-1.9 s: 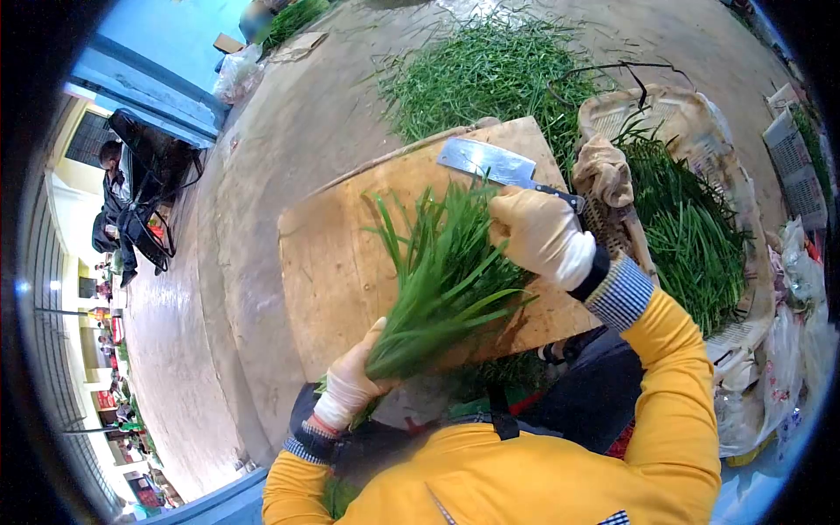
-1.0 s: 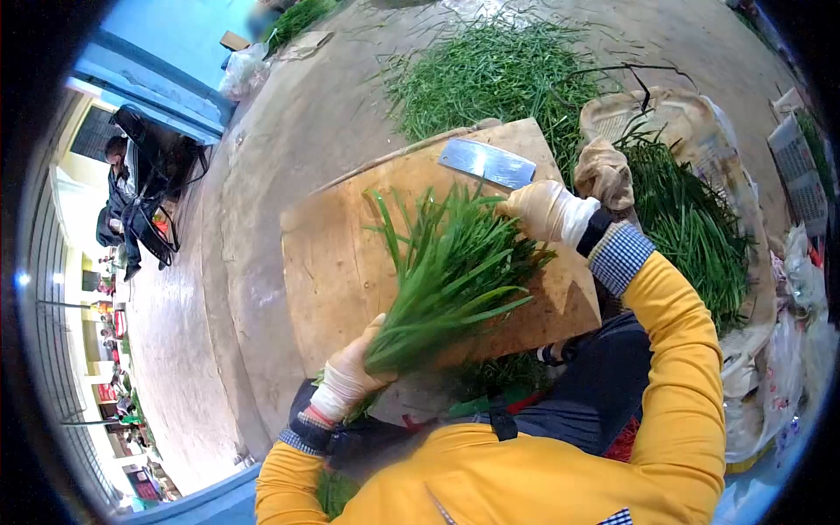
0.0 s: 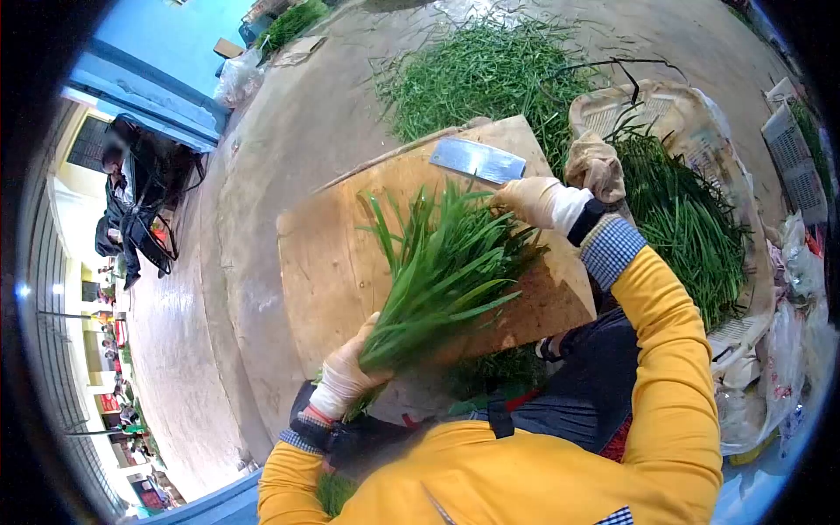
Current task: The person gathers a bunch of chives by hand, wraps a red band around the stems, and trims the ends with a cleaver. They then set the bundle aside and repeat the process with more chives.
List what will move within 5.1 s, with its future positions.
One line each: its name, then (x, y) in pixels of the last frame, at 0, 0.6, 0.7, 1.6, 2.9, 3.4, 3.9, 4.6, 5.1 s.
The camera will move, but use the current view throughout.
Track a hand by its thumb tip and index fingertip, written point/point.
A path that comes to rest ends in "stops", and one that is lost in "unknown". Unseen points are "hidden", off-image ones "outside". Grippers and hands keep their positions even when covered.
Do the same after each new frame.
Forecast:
bunch of green chives tied with a red band: (430, 283) (436, 287) (439, 291) (394, 328) (415, 324) (381, 321) (371, 295) (369, 286) (354, 280)
left hand: (390, 373)/(371, 315) (392, 373)/(377, 322) (392, 376)/(378, 329) (368, 343)/(357, 301) (356, 345)/(354, 301) (345, 338)/(326, 294) (335, 334)/(315, 279) (328, 326)/(320, 279) (334, 331)/(331, 286)
right hand: (511, 204)/(490, 199) (494, 209)/(495, 198) (493, 205)/(488, 199) (477, 163)/(464, 149) (476, 173)/(458, 150) (483, 278)/(447, 256) (484, 270)/(476, 259) (396, 312)/(400, 314) (394, 422)/(401, 387)

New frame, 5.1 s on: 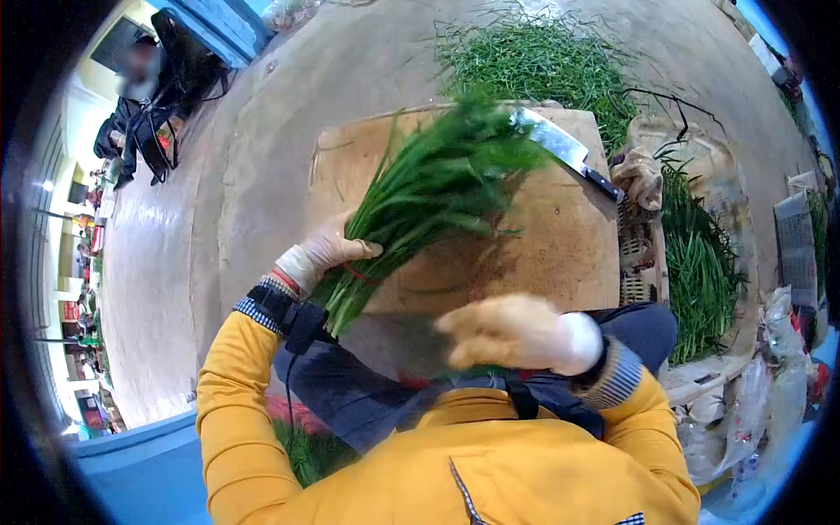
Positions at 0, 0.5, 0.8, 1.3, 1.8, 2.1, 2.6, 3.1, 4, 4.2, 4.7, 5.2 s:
bunch of green chives tied with a red band: (417, 203) (455, 224) (481, 216) (462, 209) (478, 213) (476, 217) (472, 217) (473, 218) (474, 217) (471, 220) (472, 213) (453, 211)
left hand: (381, 252)/(384, 206) (404, 281)/(425, 259) (476, 221)/(468, 184) (428, 187)/(434, 178) (459, 183)/(463, 187) (461, 179)/(465, 182) (463, 180)/(470, 180) (464, 180)/(470, 182) (469, 182)/(474, 180) (469, 183)/(474, 178) (427, 243)/(367, 171) (421, 258)/(397, 213)
right hand: (462, 353)/(462, 319) (530, 185)/(509, 178) (525, 187)/(514, 182) (562, 206)/(558, 204) (580, 166)/(585, 136) (565, 163)/(567, 129) (520, 178)/(522, 174) (526, 176)/(513, 133) (514, 181)/(516, 137) (517, 181)/(504, 146) (606, 182)/(603, 164) (477, 330)/(475, 300)

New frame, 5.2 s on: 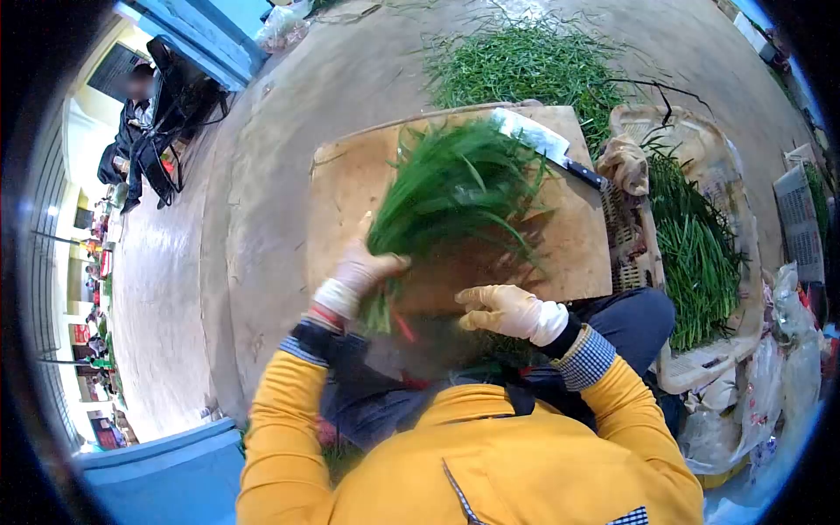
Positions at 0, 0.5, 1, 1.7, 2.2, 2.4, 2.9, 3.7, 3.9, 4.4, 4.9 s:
bunch of green chives tied with a red band: (436, 210) (423, 232) (455, 226) (451, 219) (453, 219) (451, 218) (442, 228) (439, 225) (431, 224) (428, 230) (430, 236)
left hand: (409, 256)/(387, 216) (388, 274)/(416, 282) (423, 277)/(385, 238) (461, 303)/(402, 257) (463, 306)/(401, 258) (463, 307)/(400, 259) (467, 306)/(401, 256) (468, 307)/(400, 259) (462, 308)/(399, 259) (464, 308)/(405, 258) (375, 280)/(359, 266)
right hand: (466, 321)/(465, 293) (464, 197)/(444, 194) (531, 175)/(542, 170) (473, 249)/(472, 229) (476, 264)/(482, 257) (501, 209)/(502, 206) (445, 220)/(426, 197) (450, 185)/(443, 180) (444, 242)/(440, 234) (433, 223)/(435, 220) (504, 220)/(495, 218)

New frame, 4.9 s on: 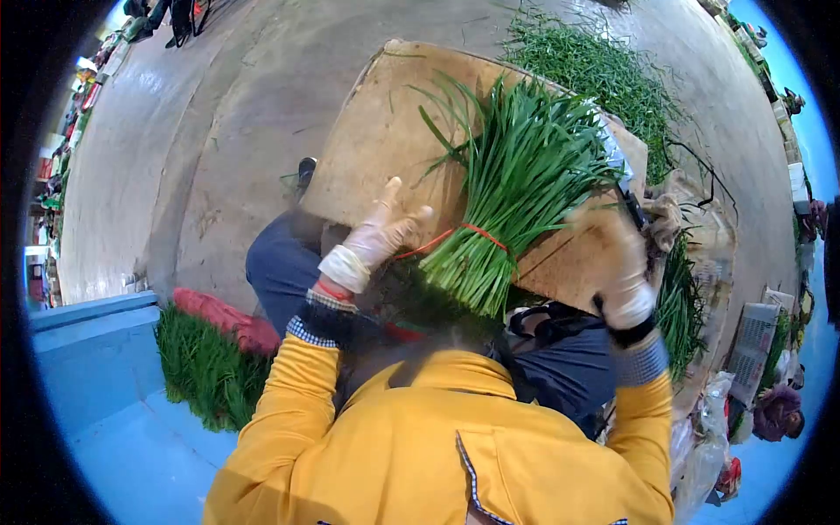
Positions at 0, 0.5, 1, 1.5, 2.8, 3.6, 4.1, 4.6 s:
bunch of green chives tied with a red band: (509, 190) (514, 193) (506, 193) (509, 196) (450, 150) stops
left hand: (428, 206)/(398, 180) (500, 231)/(473, 173) (472, 222)/(456, 234) (496, 213)/(475, 234) (474, 171)/(460, 164) (471, 165)/(461, 169) (481, 171)/(461, 165) (474, 170)/(458, 162)
right hand: (592, 217)/(585, 210) (566, 278)/(564, 268) (470, 254)/(466, 240) (600, 149)/(598, 127) (485, 237)/(502, 225) (472, 245)/(487, 249) (481, 229)/(471, 200) (514, 334)/(514, 328)

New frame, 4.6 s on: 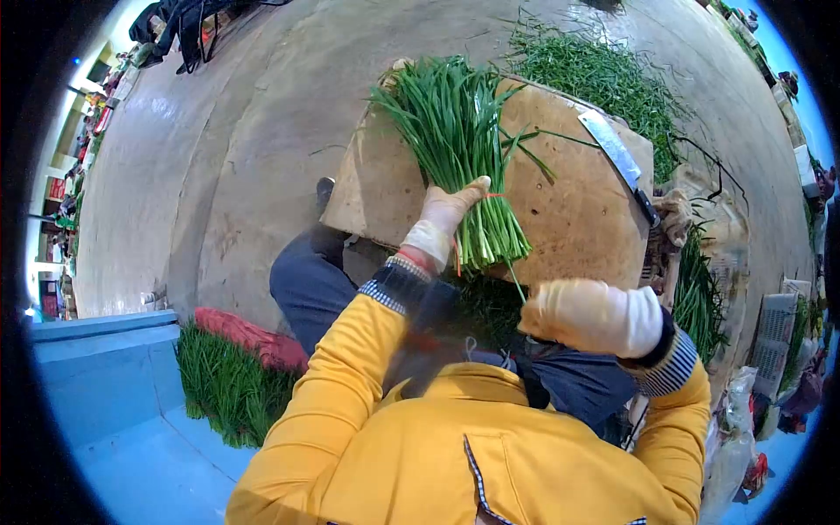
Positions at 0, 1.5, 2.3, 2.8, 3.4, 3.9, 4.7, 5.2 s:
bunch of green chives tied with a red band: (462, 157) (460, 160) (460, 156) (461, 157) (458, 157) (455, 157) (455, 163) (438, 163)
left hand: (486, 177)/(471, 171) (480, 177)/(474, 182) (481, 175)/(477, 178) (460, 167)/(476, 184) (472, 209)/(478, 188) (474, 206)/(478, 190) (449, 205)/(461, 206) (410, 221)/(437, 212)
right hand: (533, 329)/(533, 324) (529, 227)/(527, 190) (475, 255)/(476, 256) (533, 231)/(515, 213) (481, 216)/(479, 205) (477, 257)/(483, 249) (518, 207)/(496, 196) (550, 210)/(530, 202)

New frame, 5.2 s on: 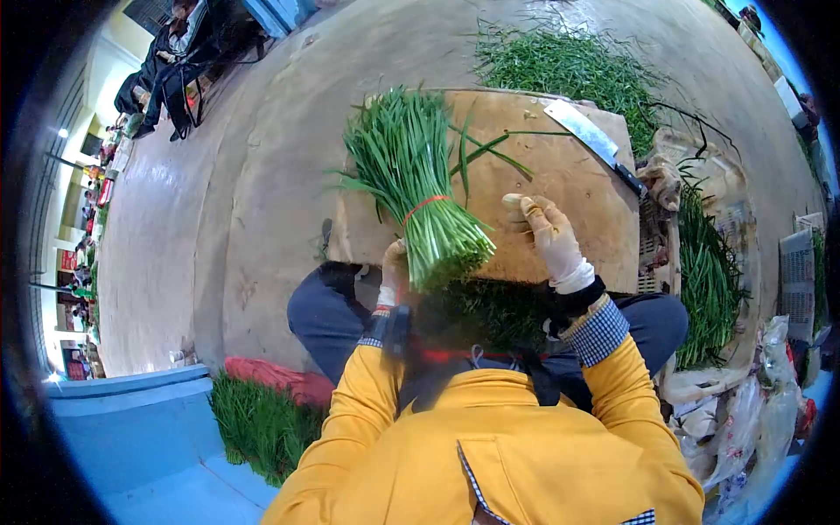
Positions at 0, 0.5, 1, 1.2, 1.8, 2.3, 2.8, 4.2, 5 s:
bunch of green chives tied with a red band: (415, 184) (414, 185) (314, 143) (249, 128) (435, 152) (449, 176) (443, 171) (480, 108) (480, 108)
left hand: (400, 241)/(424, 228) (401, 247)/(428, 233) (327, 214)/(359, 187) (251, 197)/(277, 156) (409, 222)/(432, 220) (426, 250)/(436, 239) (423, 246)/(433, 237) (527, 152)/(547, 128) (512, 176)/(521, 160)
right hand: (523, 203)/(506, 201) (465, 219)/(470, 209) (407, 201)/(408, 121) (451, 196)/(447, 177) (515, 75)/(506, 61) (556, 113)/(553, 105) (493, 84)/(492, 84) (554, 155)/(549, 134) (575, 96)/(577, 95)

